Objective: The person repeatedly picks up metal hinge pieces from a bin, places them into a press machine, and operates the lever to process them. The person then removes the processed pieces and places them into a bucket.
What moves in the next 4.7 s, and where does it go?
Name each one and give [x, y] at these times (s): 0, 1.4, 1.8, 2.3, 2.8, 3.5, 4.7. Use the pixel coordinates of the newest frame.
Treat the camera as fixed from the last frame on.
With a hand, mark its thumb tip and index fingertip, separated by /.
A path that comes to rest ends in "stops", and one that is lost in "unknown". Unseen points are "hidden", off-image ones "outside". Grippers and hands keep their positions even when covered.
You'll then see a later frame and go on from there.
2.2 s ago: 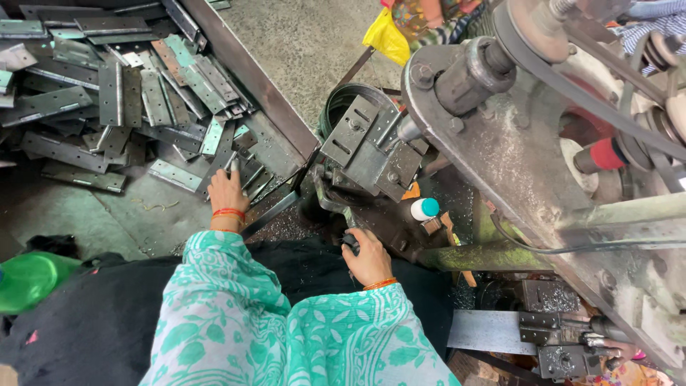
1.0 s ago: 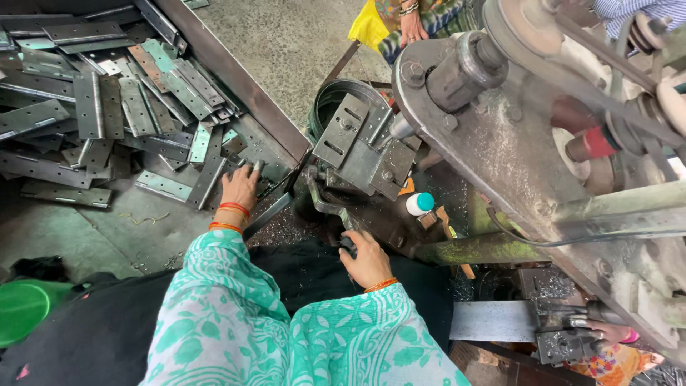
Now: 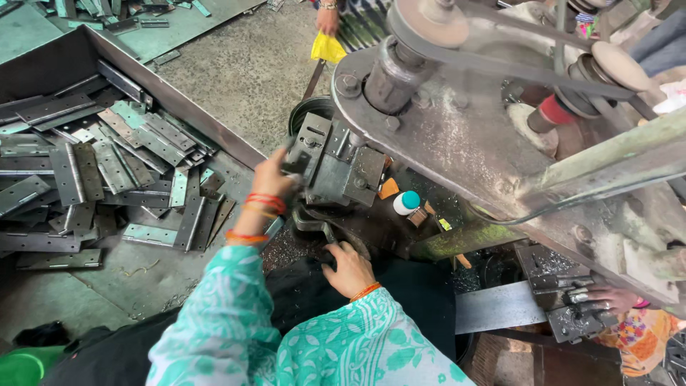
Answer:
bent metal lever with black grip: [328, 233] [325, 240] [316, 253] [320, 244] [320, 232] [318, 242] [319, 240]
gray steel hinge: [296, 163] [335, 166] [331, 159] [338, 149] [340, 144] [343, 140] [344, 136]
left hand: [295, 181]/[288, 144] [324, 189]/[322, 188] [326, 184]/[322, 180] [333, 173]/[330, 172] [333, 171]/[329, 166] stops
right hand: [323, 267]/[327, 248] [324, 280]/[328, 256] [312, 292]/[314, 268] [321, 285]/[325, 259] [326, 265]/[332, 247] [321, 282]/[324, 258] [320, 275]/[323, 255]

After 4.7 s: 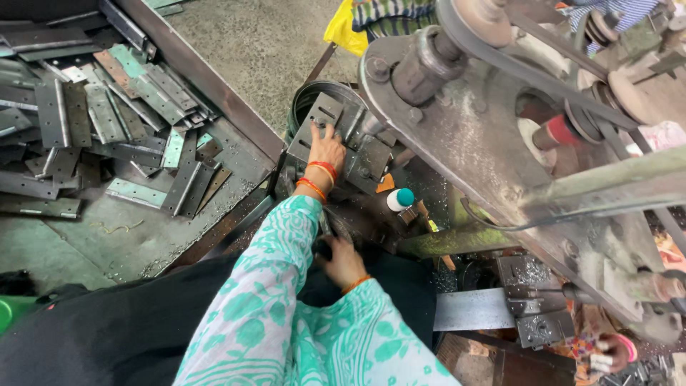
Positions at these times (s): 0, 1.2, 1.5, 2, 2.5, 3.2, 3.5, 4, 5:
bent metal lever with black grip: [324, 223] [332, 224] [332, 224] [332, 224] [319, 237] [323, 235] [318, 231] [319, 218] [314, 223]
gray steel hinge: [355, 123] [339, 179] [348, 173] [337, 165] [341, 154] [345, 146] [343, 137] [347, 131] [351, 128]
left hand: [340, 154]/[338, 151] [310, 172]/[310, 164] [303, 165]/[303, 151] [320, 187]/[319, 180] [323, 179]/[325, 170] [328, 169]/[328, 163] [332, 161]/[330, 158] [334, 160]/[329, 156] [182, 208]/[171, 192]
right hand: [316, 259]/[321, 239] [353, 198]/[356, 190] [361, 191]/[369, 185] [332, 226]/[338, 207] [307, 278]/[313, 253] [313, 272]/[320, 249] [312, 264]/[318, 245] [318, 253]/[324, 233] [316, 253]/[321, 238]

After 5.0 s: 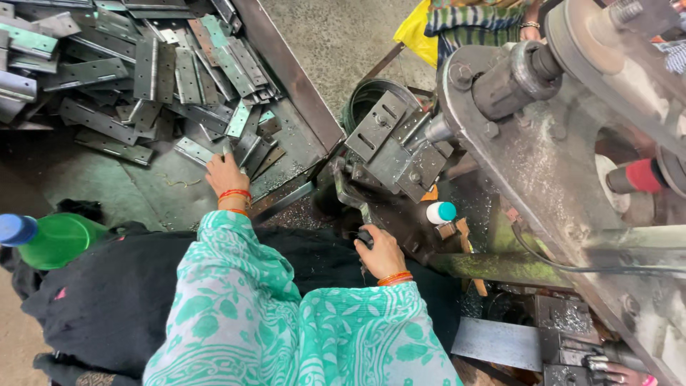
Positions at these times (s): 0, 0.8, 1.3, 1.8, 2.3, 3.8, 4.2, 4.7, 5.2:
bent metal lever with black grip: [364, 212] [379, 215] [378, 213] [367, 222] [366, 224] [365, 216] [364, 226] [374, 218] [382, 213]
dark steel hinge: [247, 153] [394, 161] [404, 154] [404, 149] [412, 137] [418, 119] [426, 125] [420, 135] [417, 135]
left hand: [236, 171]/[229, 153] [373, 155]/[367, 132] [370, 179]/[377, 166] [376, 172]/[373, 169] [384, 162]/[383, 155] [394, 146]/[392, 141] [401, 143]/[399, 132] [379, 172]/[381, 165] [391, 150]/[389, 146]
right hand: [356, 242]/[363, 229] [355, 243]/[364, 228] [358, 242]/[367, 228] [346, 257]/[355, 236] [340, 262]/[351, 243] [346, 252]/[354, 233] [341, 259]/[348, 242] [350, 248]/[359, 230] [356, 252]/[365, 230]

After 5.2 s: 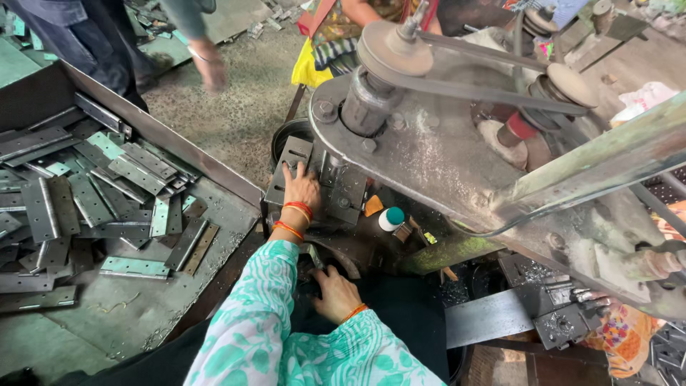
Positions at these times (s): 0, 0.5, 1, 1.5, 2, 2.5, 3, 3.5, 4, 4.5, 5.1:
bent metal lever with black grip: [314, 256] [313, 258] [311, 261] [311, 261] [311, 261] [308, 272] [305, 273] [307, 261] [304, 257] [306, 275] [290, 262]
dark steel hinge: [323, 169] [313, 207] [310, 217] [328, 207] [309, 201] [314, 189] [313, 178] [319, 167] [317, 166] [317, 164] [315, 161]
left hand: [315, 187]/[313, 184] [298, 240]/[295, 231] [298, 230]/[300, 214] [289, 205]/[290, 192] [303, 226]/[303, 217] [302, 217]/[303, 209] [304, 203]/[303, 197] [315, 193]/[313, 189] [310, 194]/[308, 192] [314, 189]/[311, 186] [191, 260]/[172, 244]
right hand: [313, 300]/[315, 273] [308, 296]/[312, 273] [331, 258]/[337, 240] [352, 223]/[358, 218] [315, 250]/[316, 230] [305, 314]/[308, 288] [304, 313]/[307, 289] [308, 297]/[312, 277] [311, 292]/[316, 272] [306, 311]/[309, 288] [308, 286]/[310, 268]

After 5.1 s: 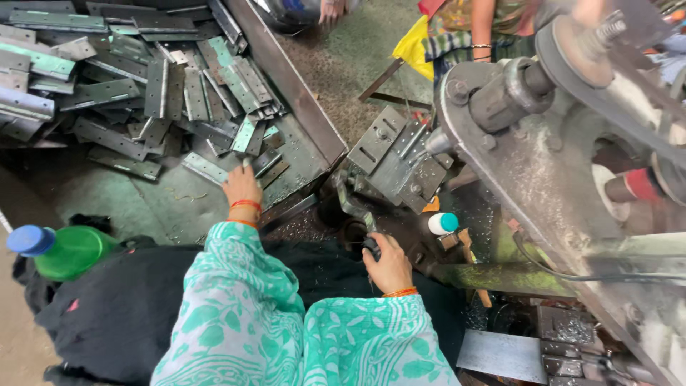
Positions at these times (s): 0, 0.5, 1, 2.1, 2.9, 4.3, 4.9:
bent metal lever with black grip: [369, 221] [374, 219] [380, 220] [367, 236] [366, 228] [366, 226] [361, 238]
steel hinge with rusty leaf: [266, 170] [269, 167] [379, 174] [405, 161] [405, 152] [411, 136] [415, 139]
left hand: [257, 182]/[247, 161] [261, 172]/[248, 157] [360, 171]/[356, 149] [379, 182]/[383, 173] [384, 173]/[382, 170] [393, 162]/[390, 156] [395, 157]/[391, 154]
right hand: [365, 250]/[372, 234] [364, 248]/[370, 233] [365, 246]/[373, 231] [348, 271]/[359, 251] [356, 261]/[367, 242] [355, 262]/[364, 240] [342, 273]/[351, 252]

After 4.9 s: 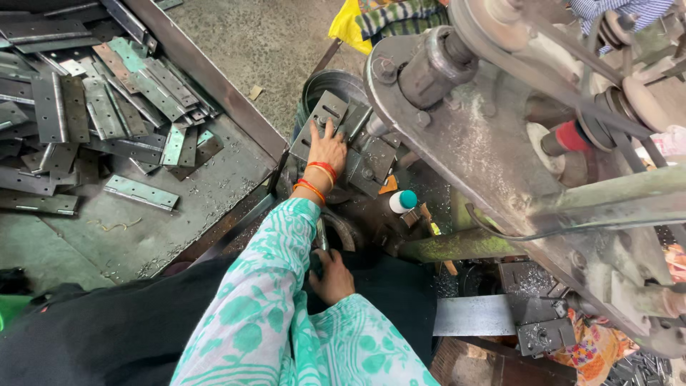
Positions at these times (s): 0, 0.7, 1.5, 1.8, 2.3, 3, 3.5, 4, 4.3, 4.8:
bent metal lever with black grip: [323, 235] [319, 223] [323, 221] [323, 221] [320, 228] [320, 221] [318, 213] [327, 213] stops
steel hinge with rusty leaf: [358, 125] [333, 169] [337, 166] [332, 160] [333, 154] [330, 148] [322, 146] [332, 148] stops
left hand: [343, 147]/[339, 143] [319, 192]/[318, 182] [312, 160]/[308, 137] [314, 190]/[314, 178] [312, 176]/[316, 167] [307, 172]/[310, 161] [299, 175]/[307, 155] [308, 174]/[310, 166] [312, 176]/[310, 171] [305, 175]/[305, 169]
right hand: [310, 273]/[316, 250] [313, 255]/[320, 237] [347, 196]/[351, 187] [326, 203]/[332, 184] [312, 268]/[319, 243] [309, 259]/[318, 238] [311, 254]/[317, 233] [316, 251]/[324, 228] [318, 252]/[325, 226] [315, 246]/[323, 226]

